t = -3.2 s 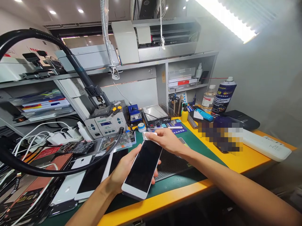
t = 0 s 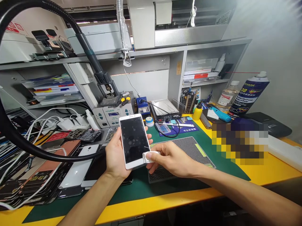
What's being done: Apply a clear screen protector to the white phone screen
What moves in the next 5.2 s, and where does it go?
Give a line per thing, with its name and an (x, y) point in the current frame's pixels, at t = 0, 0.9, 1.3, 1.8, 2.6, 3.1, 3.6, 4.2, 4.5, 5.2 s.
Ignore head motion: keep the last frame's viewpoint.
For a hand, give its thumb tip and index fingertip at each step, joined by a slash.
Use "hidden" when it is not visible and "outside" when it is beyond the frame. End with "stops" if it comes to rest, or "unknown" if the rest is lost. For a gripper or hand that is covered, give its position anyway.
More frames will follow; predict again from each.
white smartphone: (134, 141) (136, 140) (139, 140) (146, 146) (149, 153) (150, 158) (154, 168) (142, 151) stops
small white cleaning wipe: (148, 157) (147, 152) (148, 147) (155, 137) (163, 126) (160, 129) (158, 138) (189, 111) (181, 122) (180, 121)
left hand: (124, 127)/(141, 124) (124, 127)/(143, 125) (126, 127)/(144, 123) (137, 131)/(148, 126) (142, 133)/(166, 145) (148, 137)/(168, 151) (161, 149)/(170, 169) (142, 134)/(156, 140) (141, 133)/(152, 135) (142, 132)/(155, 137)
right hand: (146, 155)/(147, 164) (147, 148)/(152, 165) (150, 144)/(159, 150) (156, 135)/(154, 125) (165, 124)/(164, 134) (160, 127)/(169, 135) (157, 132)/(169, 143) (187, 106)/(188, 117) (177, 121)/(183, 126) (180, 118)/(182, 126)

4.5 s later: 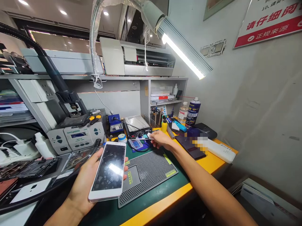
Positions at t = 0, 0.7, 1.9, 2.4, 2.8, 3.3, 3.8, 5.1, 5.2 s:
white smartphone: (110, 170) (112, 171) (112, 172) (113, 165) (110, 161) (115, 156) (134, 164) (139, 170) (135, 166)
left hand: (110, 152)/(123, 152) (111, 150)/(126, 154) (112, 152)/(125, 155) (104, 147)/(122, 149) (93, 146)/(114, 144) (94, 145)/(113, 138) (122, 162)/(123, 162) (121, 154)/(118, 152) (111, 150)/(115, 146)
right hand: (147, 135)/(152, 139) (149, 132)/(152, 139) (149, 136)/(153, 141) (156, 121)/(154, 124) (143, 130)/(150, 143) (128, 154)/(133, 158) (145, 156)/(144, 155) (145, 163)/(144, 162) (142, 160)/(142, 158)

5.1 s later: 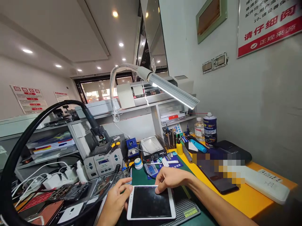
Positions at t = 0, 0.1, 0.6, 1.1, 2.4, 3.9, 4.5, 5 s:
white smartphone: (151, 202) (146, 198) (138, 179) (126, 176) (126, 178) (135, 193) (140, 205) (144, 205)
clear screen protector film: hidden hidden hidden hidden (135, 185) (152, 158) (153, 160) (151, 160)
left hand: (133, 183)/(133, 179) (125, 178)/(129, 174) (134, 176)/(135, 162) (125, 171)/(124, 169) (124, 172)/(125, 169) (132, 176)/(134, 182) (138, 182)/(141, 186) (139, 187)/(136, 183)
right hand: (157, 195)/(157, 192) (153, 191)/(153, 187) (144, 177)/(143, 180) (137, 203)/(136, 176) (139, 182)/(138, 185) (161, 149)/(162, 147) (160, 151)/(161, 150) (157, 155)/(157, 155)

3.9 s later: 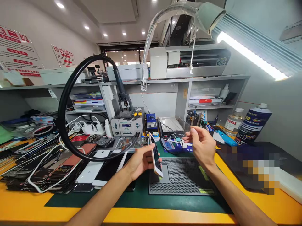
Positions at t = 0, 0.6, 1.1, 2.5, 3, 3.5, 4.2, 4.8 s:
white smartphone: (156, 158) (158, 168) (161, 170) stops
clear screen protector film: (177, 134) (178, 137) (175, 136) (163, 146) (163, 147) (165, 152) (164, 158) (160, 163)
left hand: (154, 144)/(155, 149) (158, 151)/(159, 155) (159, 155)/(154, 151) (147, 142)/(148, 152) (147, 148)/(153, 156) (147, 149)/(156, 155) (147, 152)/(153, 154) (151, 170)/(153, 152)
right hand: (191, 129)/(190, 127) (189, 130)/(187, 130) (185, 133)/(182, 133) (178, 144)/(171, 142) (177, 144)/(170, 142) (175, 147)/(171, 140) (173, 150)/(170, 150) (172, 173)/(164, 160)

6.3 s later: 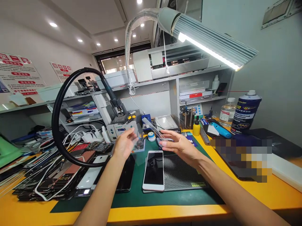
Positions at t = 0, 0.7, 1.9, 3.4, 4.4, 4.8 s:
clear screen protector film: (156, 131) (151, 145) (147, 152) (148, 154) stops
clear plastic film sheet: (134, 136) (143, 135) (136, 137) (132, 135) stops
left hand: (134, 129)/(132, 130) (137, 132)/(142, 131) (118, 133)/(138, 126) (126, 135)/(136, 124) (130, 136)/(136, 124) (130, 136)/(137, 124)
right hand: (163, 144)/(161, 131) (159, 149)/(154, 139) (150, 156)/(150, 144) (149, 159)/(148, 147) (149, 160)/(147, 150) (148, 160)/(147, 150)

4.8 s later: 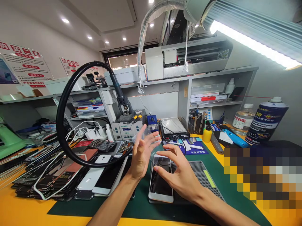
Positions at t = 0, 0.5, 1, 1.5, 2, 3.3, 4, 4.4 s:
clear screen protector film: (156, 161) (156, 161) (157, 161) (157, 161) (157, 161) (158, 159) (164, 152) (159, 157)
clear plastic film sheet: (142, 136) (143, 136) (144, 136) (145, 137) (147, 139) (145, 139) (155, 138) (152, 134)
left hand: (140, 139)/(145, 125) (140, 139)/(146, 125) (141, 139)/(146, 125) (141, 140)/(147, 126) (137, 139)/(149, 127) (139, 132)/(149, 126) (166, 149)/(169, 148) (150, 136)/(154, 137)
right hand: (157, 167)/(156, 155) (158, 167)/(157, 156) (158, 167)/(156, 155) (158, 167)/(156, 156) (157, 169)/(155, 156) (161, 163)/(160, 158) (166, 152)/(162, 158) (163, 157)/(163, 166)

